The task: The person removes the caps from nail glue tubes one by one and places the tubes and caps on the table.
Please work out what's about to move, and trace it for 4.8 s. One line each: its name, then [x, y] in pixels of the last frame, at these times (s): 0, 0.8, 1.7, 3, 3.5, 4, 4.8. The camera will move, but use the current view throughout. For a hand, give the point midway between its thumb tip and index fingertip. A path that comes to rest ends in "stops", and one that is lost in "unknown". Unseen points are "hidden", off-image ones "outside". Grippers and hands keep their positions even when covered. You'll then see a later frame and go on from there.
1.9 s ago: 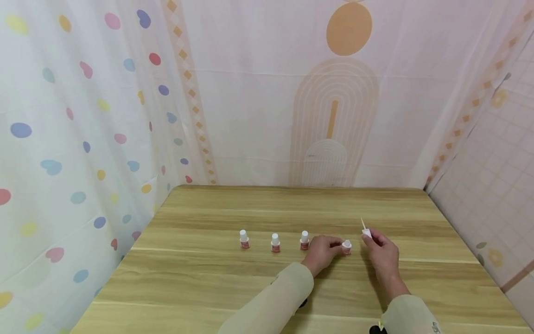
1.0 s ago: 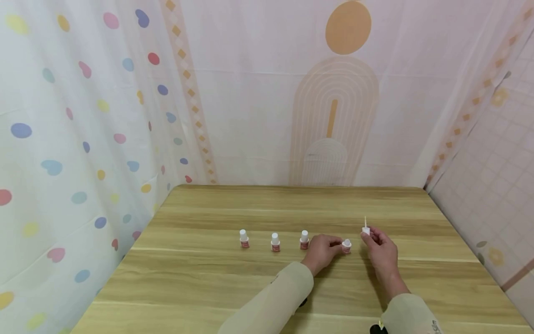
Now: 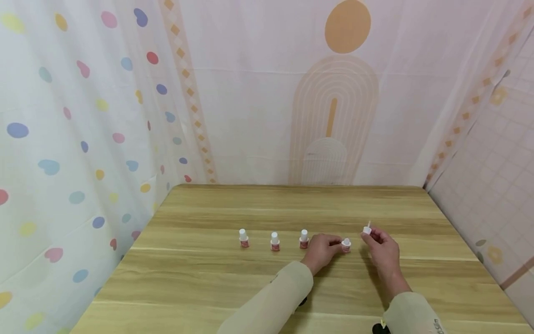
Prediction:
white glue cap with brush: [367, 230] [367, 234] [366, 244] [363, 247] stops
left hand: [334, 244] [335, 244] [334, 245] [331, 246] [330, 247] [329, 240] [292, 202]
right hand: [352, 230] [351, 236] [351, 244] [348, 248] [353, 246] [366, 242] [348, 212]

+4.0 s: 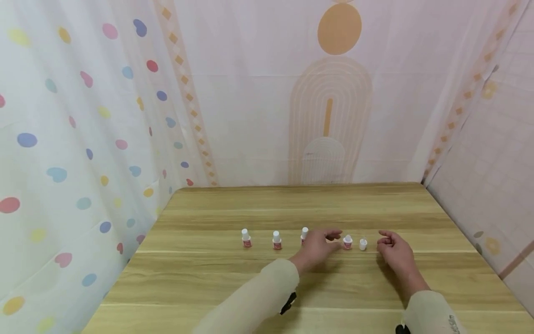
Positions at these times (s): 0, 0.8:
left hand: [330, 237] [292, 201]
right hand: [366, 238] [347, 208]

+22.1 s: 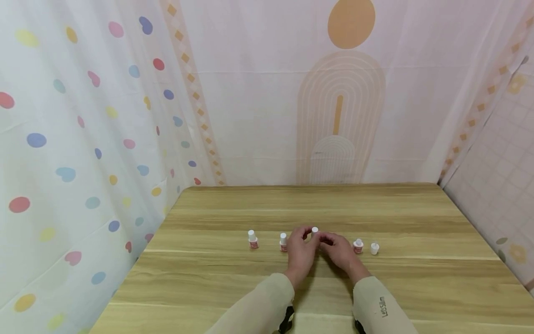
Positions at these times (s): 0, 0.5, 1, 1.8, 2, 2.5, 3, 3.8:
white glue cap with brush: [315, 230] [315, 229] [315, 231] [310, 238] [310, 238] [307, 242] [304, 243] [308, 234]
left hand: [306, 229] [306, 228] [306, 230] [301, 238] [299, 239] [296, 242] [293, 244] [297, 236]

